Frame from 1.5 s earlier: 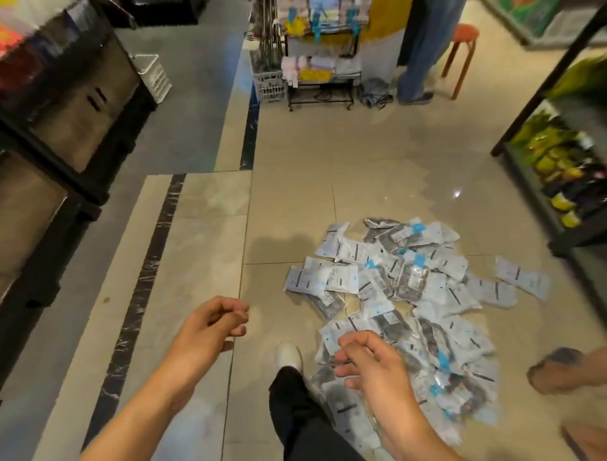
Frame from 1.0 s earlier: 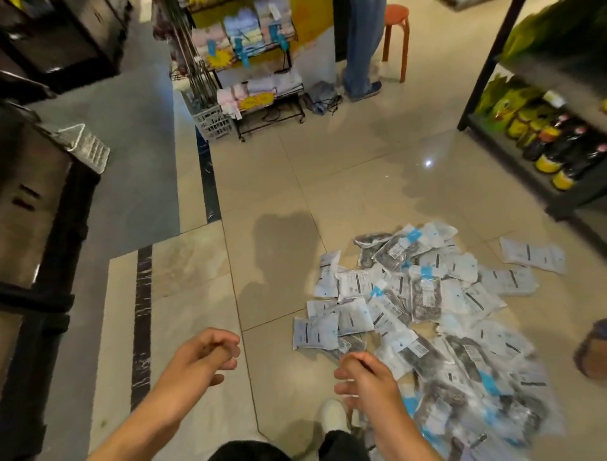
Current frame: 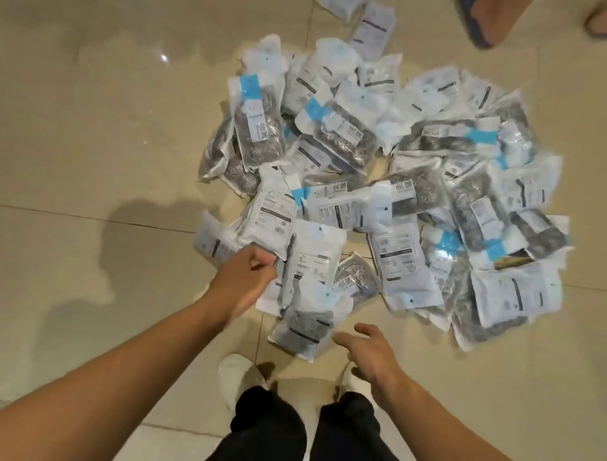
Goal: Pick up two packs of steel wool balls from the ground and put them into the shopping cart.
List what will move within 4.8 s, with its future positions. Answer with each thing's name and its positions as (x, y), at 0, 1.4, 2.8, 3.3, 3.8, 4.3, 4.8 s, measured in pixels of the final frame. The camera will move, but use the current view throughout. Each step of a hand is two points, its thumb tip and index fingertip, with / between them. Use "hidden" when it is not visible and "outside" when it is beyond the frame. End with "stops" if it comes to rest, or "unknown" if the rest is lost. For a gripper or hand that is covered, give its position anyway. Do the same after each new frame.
white steel wool pack: (313, 261) (334, 321) hidden hidden hidden hidden hidden
white steel wool pack: (306, 328) (522, 398) hidden hidden hidden hidden hidden
left hand: (274, 269)/(275, 261) (309, 319)/(315, 312) unknown
right hand: (328, 337)/(349, 327) (521, 421)/(504, 385) unknown

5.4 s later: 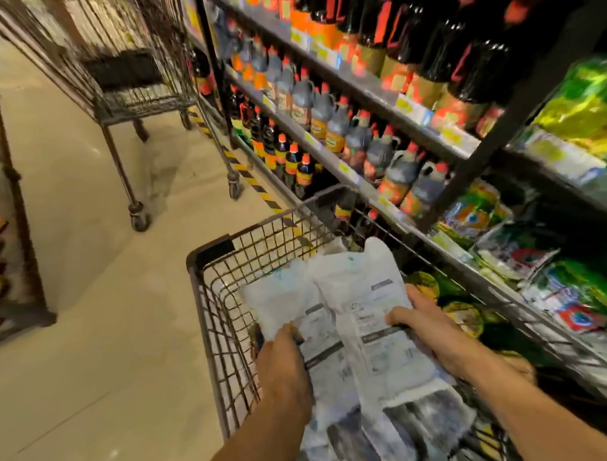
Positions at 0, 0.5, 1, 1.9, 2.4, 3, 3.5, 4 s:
white steel wool pack: (299, 337) (277, 307) (260, 305) (267, 303) (267, 303) (267, 303) (267, 303) hidden
white steel wool pack: (372, 328) (329, 294) (310, 291) (322, 292) (322, 292) (322, 292) (322, 292) hidden
left hand: (304, 338)/(297, 337) (265, 303)/(268, 309) (247, 310)/(234, 313) (303, 365)/(288, 322) unknown
right hand: (388, 318)/(381, 296) (335, 293)/(336, 271) (318, 289)/(329, 267) (335, 400)/(335, 385) unknown

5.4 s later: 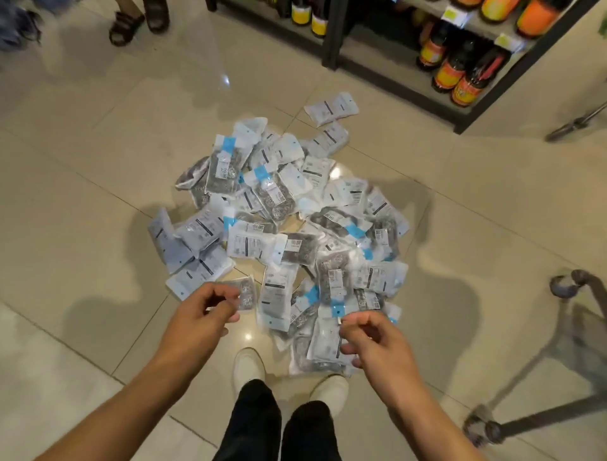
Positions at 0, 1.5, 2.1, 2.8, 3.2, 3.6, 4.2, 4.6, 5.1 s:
white steel wool pack: (276, 295) (285, 305) (278, 288) (402, 337) outside hidden hidden hidden hidden
clear-front steel wool pack: (335, 280) (331, 295) (362, 301) outside hidden hidden hidden hidden hidden
left hand: (232, 303)/(239, 296) (280, 299)/(277, 298) (276, 276)/(268, 260) (391, 279)/(408, 187) unknown
right hand: (342, 328)/(339, 324) (326, 292)/(340, 289) (350, 302)/(373, 287) outside unknown

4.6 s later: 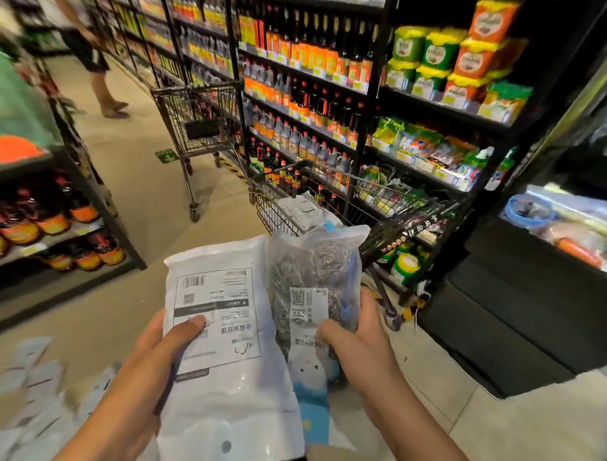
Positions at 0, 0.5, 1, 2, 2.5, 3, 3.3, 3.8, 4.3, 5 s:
white steel wool pack: (226, 347) (244, 201) (267, 165) (291, 174) (295, 193) (295, 200) (294, 205) (289, 206) (282, 187) (282, 187)
clear-front steel wool pack: (315, 318) (306, 189) (309, 158) (318, 179) (313, 191) stops
left hand: (205, 318)/(212, 292) (224, 182)/(225, 171) (252, 153)/(254, 145) (291, 171)/(291, 169) (294, 191)/(290, 192) (292, 200)/(293, 197) (292, 201)/(288, 204) (289, 200)/(279, 208) (281, 178)/(279, 182) (221, 135)/(224, 134)
right hand: (318, 326)/(331, 289) (307, 191)/(308, 169) (309, 160)/(309, 143) (317, 181)/(318, 174) (312, 190)/(312, 186) (316, 199)/(321, 188) (315, 197)/(317, 190) (315, 197)/(318, 188) (301, 187)/(300, 184) (257, 141)/(252, 134)

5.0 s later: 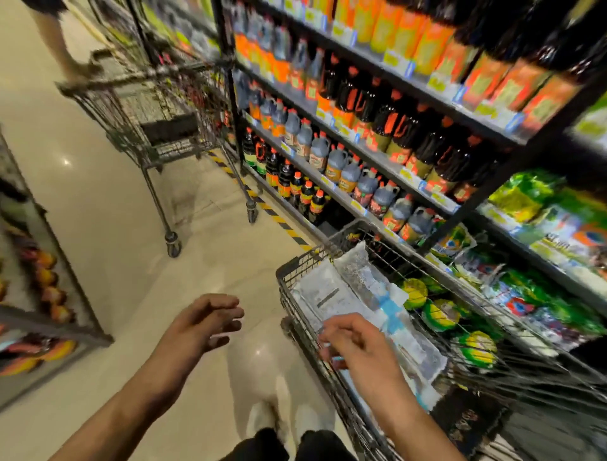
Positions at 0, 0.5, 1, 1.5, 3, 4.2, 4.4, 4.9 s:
left hand: (237, 314)/(241, 307) (123, 422)/(130, 408) outside outside outside outside outside unknown
right hand: (327, 332)/(321, 331) (255, 341)/(248, 343) outside outside outside outside outside outside

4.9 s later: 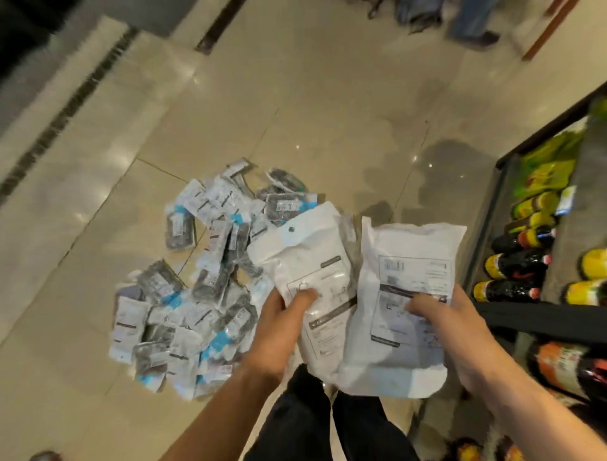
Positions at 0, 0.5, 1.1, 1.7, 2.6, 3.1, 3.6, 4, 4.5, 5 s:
white steel wool pack: (313, 285) (174, 265) outside outside hidden hidden hidden hidden hidden hidden
white steel wool pack: (400, 306) (321, 217) outside hidden hidden hidden hidden hidden hidden outside
left hand: (314, 292)/(314, 278) (140, 272)/(158, 257) outside unknown
right hand: (403, 304)/(405, 279) (323, 194)/(309, 154) outside/(68, 419) unknown

